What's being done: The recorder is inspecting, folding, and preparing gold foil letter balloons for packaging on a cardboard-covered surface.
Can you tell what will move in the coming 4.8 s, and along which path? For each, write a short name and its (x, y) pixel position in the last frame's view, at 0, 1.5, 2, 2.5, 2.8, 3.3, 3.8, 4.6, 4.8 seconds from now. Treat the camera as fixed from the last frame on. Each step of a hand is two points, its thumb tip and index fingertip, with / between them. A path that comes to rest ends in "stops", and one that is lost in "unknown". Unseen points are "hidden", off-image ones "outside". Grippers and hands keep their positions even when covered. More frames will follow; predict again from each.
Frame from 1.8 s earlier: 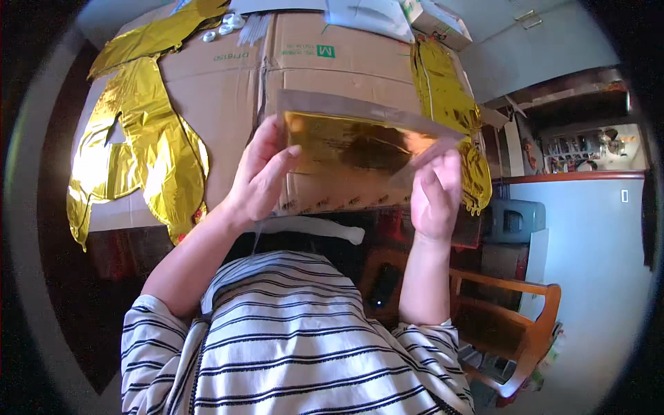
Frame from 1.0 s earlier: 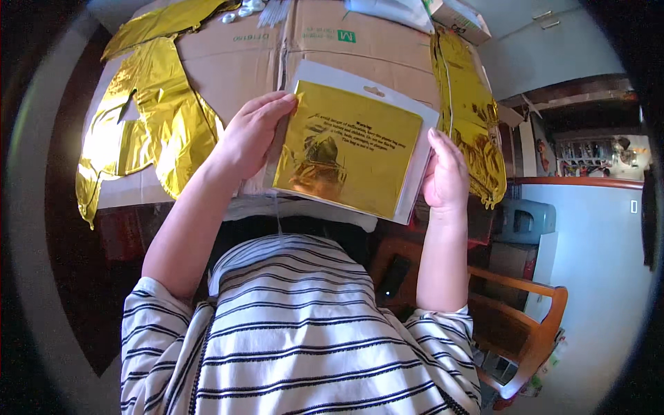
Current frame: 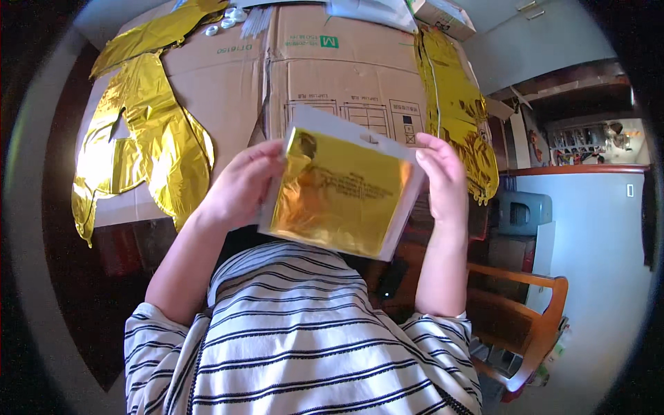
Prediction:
gold foil letter A balloon: (137, 133) (137, 133) (137, 133) (137, 133) (137, 133) (137, 133) (135, 141) (119, 129) (148, 137)
left hand: (284, 162)/(307, 152) (192, 234)/(191, 220) (174, 216)/(178, 206) (173, 235)/(177, 203) (182, 242)/(185, 216) (188, 231)/(187, 217) (170, 184)/(168, 185) (157, 146)/(149, 105) (134, 117)/(129, 111)
right hand: (416, 148)/(415, 137) (459, 200)/(459, 194) (453, 190)/(453, 187) (437, 186)/(435, 182) (452, 205)/(459, 197) (211, 208)/(197, 191) (199, 221)/(184, 196) (173, 165)/(158, 132) (176, 164)/(164, 129)

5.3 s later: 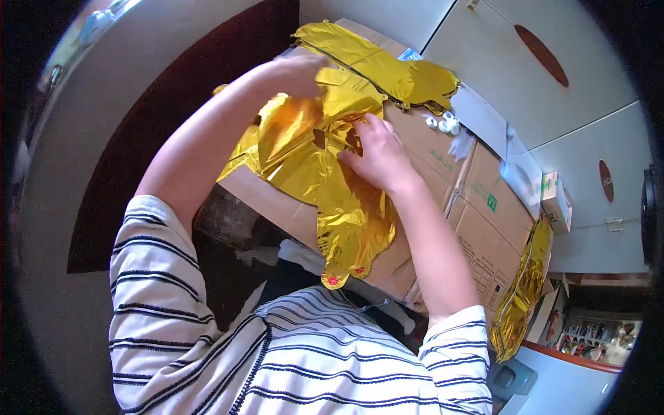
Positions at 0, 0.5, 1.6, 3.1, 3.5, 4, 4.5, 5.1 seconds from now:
gold foil letter A balloon: (296, 140) (298, 135) (269, 116) (288, 119) (293, 115) (276, 144) (271, 152) (269, 158)
left hand: (316, 93)/(328, 63) (344, 89)/(337, 82) (264, 143)/(254, 142) (250, 146)/(252, 90) (271, 146)/(256, 96) (271, 234)/(306, 212) (278, 80)/(292, 55) (293, 89)/(293, 87)
right hand: (344, 152)/(357, 124) (340, 158)/(353, 130) (295, 192)/(296, 161) (295, 116)/(314, 106) (355, 74)/(367, 90) (332, 88)/(344, 92) (311, 91)/(309, 87) (324, 92)/(320, 85)

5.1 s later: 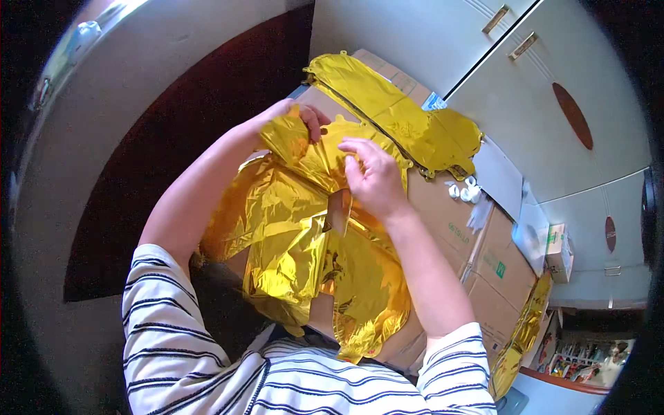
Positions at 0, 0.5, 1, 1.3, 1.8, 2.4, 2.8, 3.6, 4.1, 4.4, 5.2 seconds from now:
gold foil letter A balloon: (278, 213) (272, 232) (274, 262) (269, 251) (279, 250) (259, 246) (237, 253) (246, 285) (261, 295) (261, 296) (276, 343)
left hand: (309, 144)/(309, 141) (273, 175)/(263, 160) (257, 243)/(279, 219) (238, 193)/(259, 154) (245, 187)/(261, 172) (219, 199)/(231, 178) (211, 211)/(213, 196) (204, 256)/(207, 242) (216, 266)/(216, 252) (216, 267)/(217, 253) (238, 331)/(242, 316)
right hand: (347, 160)/(343, 149) (342, 170)/(342, 160) (297, 263)/(285, 209) (293, 237)/(287, 212) (316, 187)/(313, 170) (313, 192)/(311, 175) (312, 192)/(313, 178) (315, 192)/(312, 174) (314, 191)/(312, 175) (315, 192)/(313, 173) (325, 196)/(320, 173)

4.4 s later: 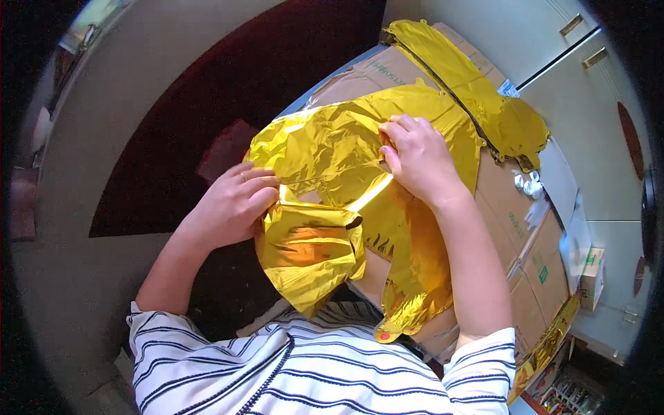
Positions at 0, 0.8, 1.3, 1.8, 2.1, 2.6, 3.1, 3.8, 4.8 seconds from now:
gold foil letter A balloon: (309, 249) (318, 303) (319, 230) (499, 370) (545, 401) (532, 322) (521, 313) (520, 328) (520, 328)
left hand: (268, 210)/(274, 194) (281, 281)/(292, 265) (360, 173)/(433, 89) (490, 404)/(521, 378) (552, 327)/(561, 291) (506, 264)/(522, 217) (500, 277)/(524, 242) (473, 295)/(497, 288) (492, 344)/(497, 336)
right hand: (388, 150)/(389, 131) (402, 154)/(402, 129) outside/(401, 384) (575, 323)/(568, 306) (568, 351)/(578, 323) (532, 319)/(533, 312) (530, 322)/(543, 313) (529, 321)/(538, 311) (501, 349)/(510, 345)

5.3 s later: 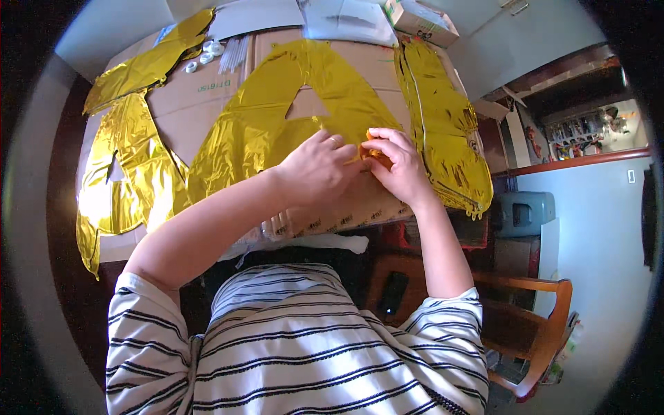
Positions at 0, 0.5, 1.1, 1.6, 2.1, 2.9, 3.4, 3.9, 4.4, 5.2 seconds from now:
long gold foil balloon: (443, 124) (443, 124) (443, 124) (443, 124) (443, 124) (437, 114) (441, 110) (443, 97) (498, 171) (570, 230)
left hand: (347, 181)/(347, 164) (351, 167)/(343, 157) (334, 177)/(341, 161) (326, 191)/(337, 168) (309, 119)/(310, 109) (416, 90)/(418, 84) (414, 59)/(414, 42) (430, 97)/(430, 70) (418, 93)/(424, 70) (447, 131)/(441, 107)
right hand: (370, 158)/(369, 144) (373, 160)/(369, 145) (371, 159)/(368, 144) (369, 160)/(368, 146) (446, 101)/(452, 106) (443, 88)/(441, 90) (448, 90)/(445, 90) (466, 92)/(459, 85) (557, 217)/(559, 204) (577, 229)/(580, 222)

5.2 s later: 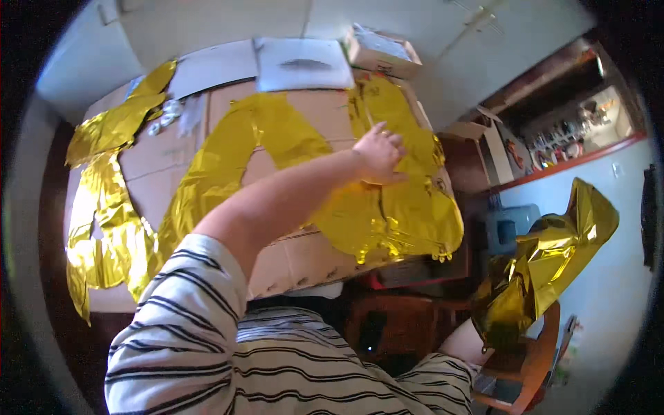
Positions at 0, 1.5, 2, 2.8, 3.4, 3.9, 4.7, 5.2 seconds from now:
long gold foil balloon: (545, 259) (263, 163) (252, 171) (230, 165) stops
left hand: (407, 174)/(400, 148) (254, 94)/(242, 66) (217, 102)/(208, 69) (153, 125)/(149, 116) (163, 100)/(162, 100) (156, 95)/(155, 93) (161, 95)/(157, 97) (136, 77)/(133, 65)
right hand: (552, 258)/(556, 249) (268, 175)/(270, 152) (273, 189)/(273, 165) (269, 188)/(272, 164) (171, 93)/(174, 92) (179, 94)/(175, 94) (178, 95)/(176, 97) (155, 111)/(162, 100)

